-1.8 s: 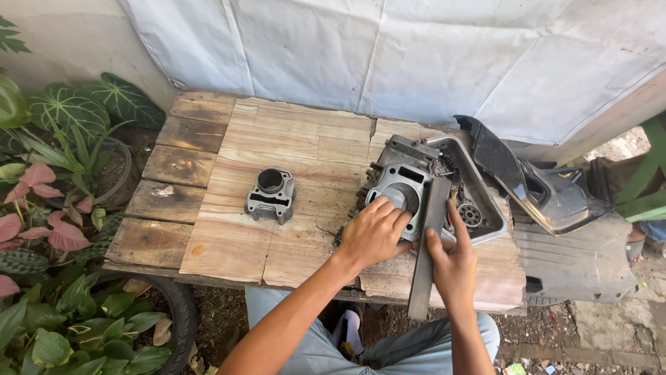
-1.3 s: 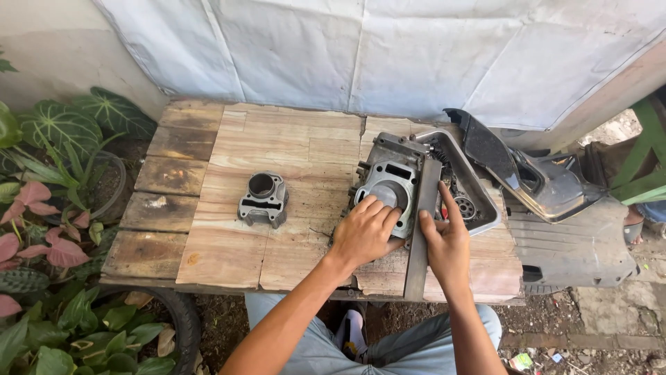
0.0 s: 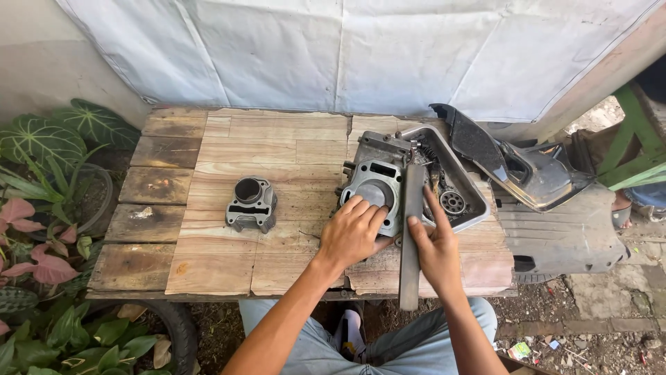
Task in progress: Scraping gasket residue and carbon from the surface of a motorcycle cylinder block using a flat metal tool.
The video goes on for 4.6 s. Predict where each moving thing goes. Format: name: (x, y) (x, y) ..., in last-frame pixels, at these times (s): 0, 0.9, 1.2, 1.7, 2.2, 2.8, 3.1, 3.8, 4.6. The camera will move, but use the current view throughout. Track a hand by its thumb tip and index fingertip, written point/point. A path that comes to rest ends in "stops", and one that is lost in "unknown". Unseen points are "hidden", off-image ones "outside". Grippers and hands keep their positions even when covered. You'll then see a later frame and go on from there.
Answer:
flat metal file: (412, 237) (406, 244) (415, 240) (422, 229) (416, 222) (421, 212) (423, 203) (424, 192) (420, 196)
right hand: (414, 220)/(429, 187) (411, 228)/(422, 196) (416, 223)/(426, 192) (425, 214)/(432, 185) (415, 205)/(423, 175) (419, 193)/(426, 164) (418, 187)/(423, 158) (414, 176)/(416, 149) (403, 190)/(408, 162)

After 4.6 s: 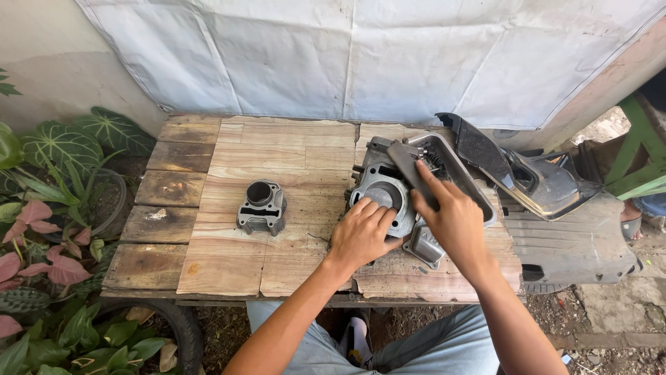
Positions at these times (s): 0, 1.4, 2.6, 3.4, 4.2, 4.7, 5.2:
flat metal file: (428, 198) (427, 203) (423, 206) (437, 214) (433, 204) (431, 205) (425, 203)
right hand: (411, 192)/(416, 165) (412, 210)/(408, 185) (409, 211)/(397, 187) (422, 218)/(421, 192) (422, 211)/(414, 189) (418, 207)/(411, 187) (412, 225)/(423, 184)

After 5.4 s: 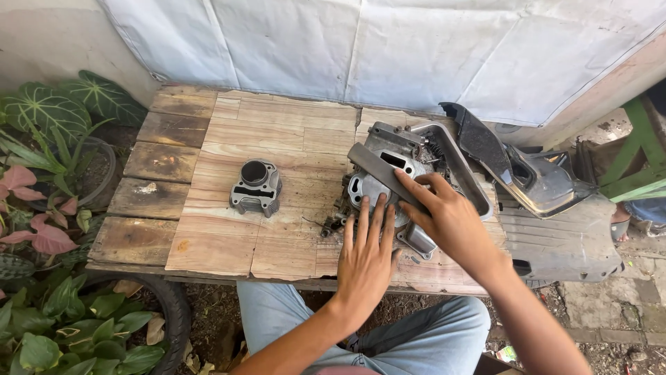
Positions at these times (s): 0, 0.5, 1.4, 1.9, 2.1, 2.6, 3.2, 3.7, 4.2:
flat metal file: (404, 187) (397, 189) (406, 181) (415, 185) (406, 173) (411, 145) (415, 180) (404, 175) (413, 180)
left hand: (403, 249)/(388, 207) (399, 261)/(386, 213) (391, 260)/(388, 216) (379, 238)/(387, 219) (384, 232)/(393, 218) (380, 232)/(391, 217) (376, 233)/(389, 213) (378, 231)/(391, 211) (384, 226)/(390, 212)
right hand: (404, 206)/(399, 169) (392, 198)/(382, 175) (400, 188)/(390, 165) (410, 191)/(409, 162) (398, 182)/(393, 164) (403, 160)/(404, 131) (413, 200)/(412, 179) (399, 191)/(401, 170) (413, 200)/(412, 178)

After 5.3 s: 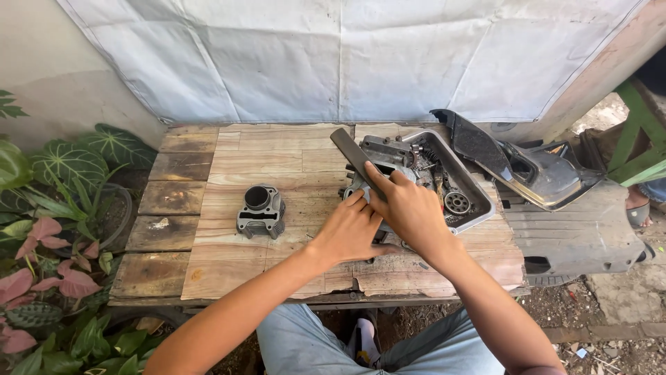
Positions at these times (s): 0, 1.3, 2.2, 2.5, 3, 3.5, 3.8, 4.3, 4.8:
flat metal file: (373, 179) (419, 189) (418, 198) (398, 204) (393, 200) (394, 198) (387, 197) (382, 203) (380, 204)
large motorcycle cylinder block with head: (379, 190) (374, 195) (366, 194) (365, 189) stops
left hand: (401, 250)/(374, 216) (390, 241)/(368, 217) (358, 236)/(344, 211) (354, 227)/(346, 203) (362, 213)/(346, 197) (367, 221)/(358, 202) (371, 219)/(354, 199) (373, 216)/(349, 206) (373, 216)/(351, 204)
right hand: (373, 197)/(368, 170) (416, 215)/(424, 186) (414, 233)/(425, 196) (400, 236)/(406, 197) (397, 230)/(401, 193) (402, 228)/(403, 189) (392, 222)/(393, 188) (383, 228)/(389, 190) (380, 231)/(384, 191)

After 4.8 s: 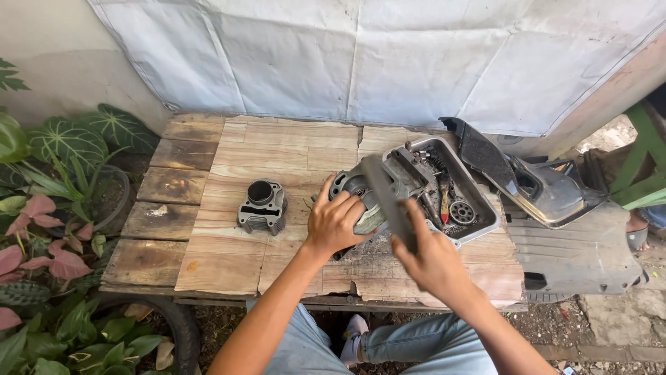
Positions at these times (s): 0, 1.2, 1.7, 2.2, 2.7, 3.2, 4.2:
right hand: (390, 239)/(397, 198) (392, 237)/(394, 202) (403, 238)/(401, 203) (390, 250)/(390, 215) (403, 250)/(405, 214) (403, 239)/(405, 204) (396, 244)/(396, 207)

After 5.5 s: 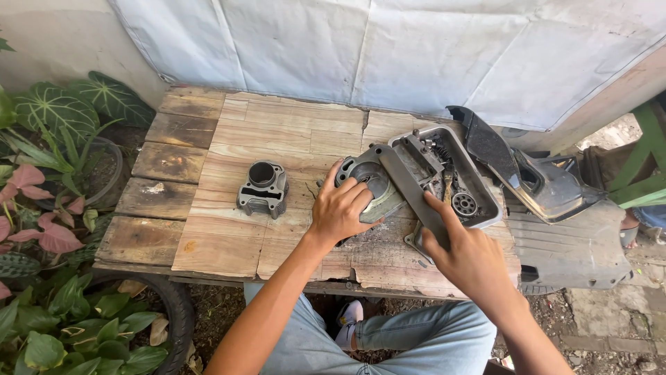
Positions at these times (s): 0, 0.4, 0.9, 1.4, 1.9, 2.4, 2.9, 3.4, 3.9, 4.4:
flat metal file: (416, 200) (415, 198) (414, 196) (405, 199) (395, 197) (396, 202) (395, 198) (404, 188) (405, 188) (398, 193)
right hand: (421, 234)/(423, 199) (419, 231)/(421, 194) (416, 228)/(419, 190) (412, 229)/(421, 191) (401, 224)/(409, 188) (398, 234)/(400, 197) (403, 226)/(410, 189) (405, 214)/(408, 181) (403, 213)/(406, 178) (397, 219)/(403, 179)

